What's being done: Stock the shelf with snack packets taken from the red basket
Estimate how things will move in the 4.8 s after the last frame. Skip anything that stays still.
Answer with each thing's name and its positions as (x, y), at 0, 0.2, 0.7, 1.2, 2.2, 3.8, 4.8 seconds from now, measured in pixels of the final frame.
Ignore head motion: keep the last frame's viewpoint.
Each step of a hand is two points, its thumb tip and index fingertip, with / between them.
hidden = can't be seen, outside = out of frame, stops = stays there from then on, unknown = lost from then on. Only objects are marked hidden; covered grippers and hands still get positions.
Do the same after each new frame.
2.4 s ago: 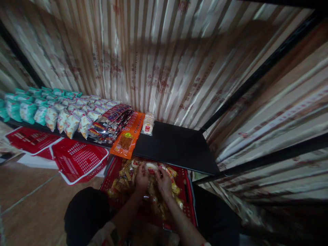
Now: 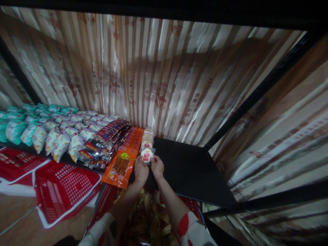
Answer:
round white cake packet with red label: hidden hidden hidden hidden hidden (158, 198) (148, 203)
left hand: (142, 164)/(143, 157) (143, 164)/(143, 155) (142, 160)/(142, 152) (142, 159)/(141, 152) (148, 171)/(152, 168) unknown
right hand: (152, 158)/(151, 157) (152, 156)/(151, 155) (152, 154)/(151, 152) (151, 154)/(151, 151) (156, 168)/(154, 163) (165, 199)/(162, 197) (155, 206)/(154, 200)

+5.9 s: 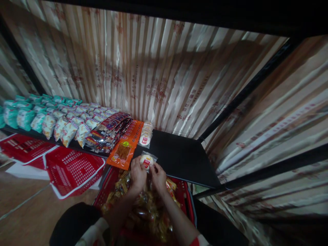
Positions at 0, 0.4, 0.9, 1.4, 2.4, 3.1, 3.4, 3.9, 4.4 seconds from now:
round white cake packet with red label: (147, 161) (147, 156) (146, 150) (146, 144) (145, 140) stops
left hand: (140, 165)/(141, 157) (140, 160)/(141, 153) (140, 157)/(141, 151) (142, 156)/(143, 148) (143, 150)/(143, 144) (144, 150)/(144, 143) (144, 149)/(144, 143) (144, 151)/(144, 144) (149, 157)/(152, 156)
right hand: (152, 164)/(150, 163) (151, 158)/(149, 158) (150, 152)/(149, 153) (150, 146)/(149, 147) (149, 144)/(149, 142) (149, 143)/(150, 142) (149, 144)/(150, 140) (150, 145)/(152, 141) (153, 155)/(150, 152)

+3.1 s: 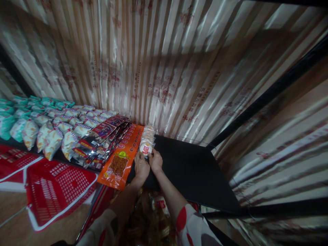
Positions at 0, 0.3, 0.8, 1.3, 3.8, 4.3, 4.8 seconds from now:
round white cake packet with red label: hidden hidden hidden hidden (147, 215) (142, 213) (144, 204)
left hand: (143, 162)/(143, 153) (143, 161)/(143, 152) (143, 163)/(143, 154) (149, 173)/(153, 170) (140, 229)/(142, 213) (135, 226)/(132, 209) (136, 212)/(134, 197)
right hand: (150, 153)/(150, 151) (150, 154)/(151, 149) (151, 155)/(153, 150) (154, 170)/(151, 165) (155, 219)/(152, 215) (149, 219)/(146, 210) (151, 210)/(151, 202)

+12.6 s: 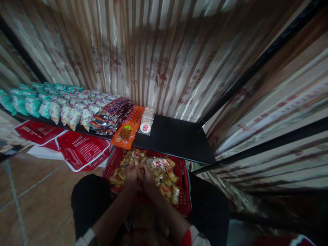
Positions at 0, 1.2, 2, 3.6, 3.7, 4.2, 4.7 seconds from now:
round white cake packet with red label: hidden (138, 166) (141, 169) (144, 139) (145, 137) (146, 133) (146, 130)
right hand: (138, 172)/(138, 170) (146, 165)/(143, 164) (143, 163)/(142, 165) (148, 142)/(148, 143) (149, 140)/(149, 141) (149, 135)/(149, 135) (150, 133)/(150, 131)

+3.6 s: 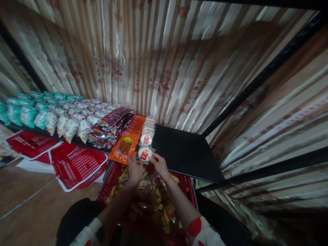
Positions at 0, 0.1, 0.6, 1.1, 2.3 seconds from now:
round white cake packet with red label: (145, 154) (146, 152) (147, 146) (147, 143) (145, 143)
right hand: (149, 157)/(149, 157) (150, 155)/(150, 155) (150, 149)/(150, 148) (151, 145)/(151, 143) (153, 155)/(153, 152)

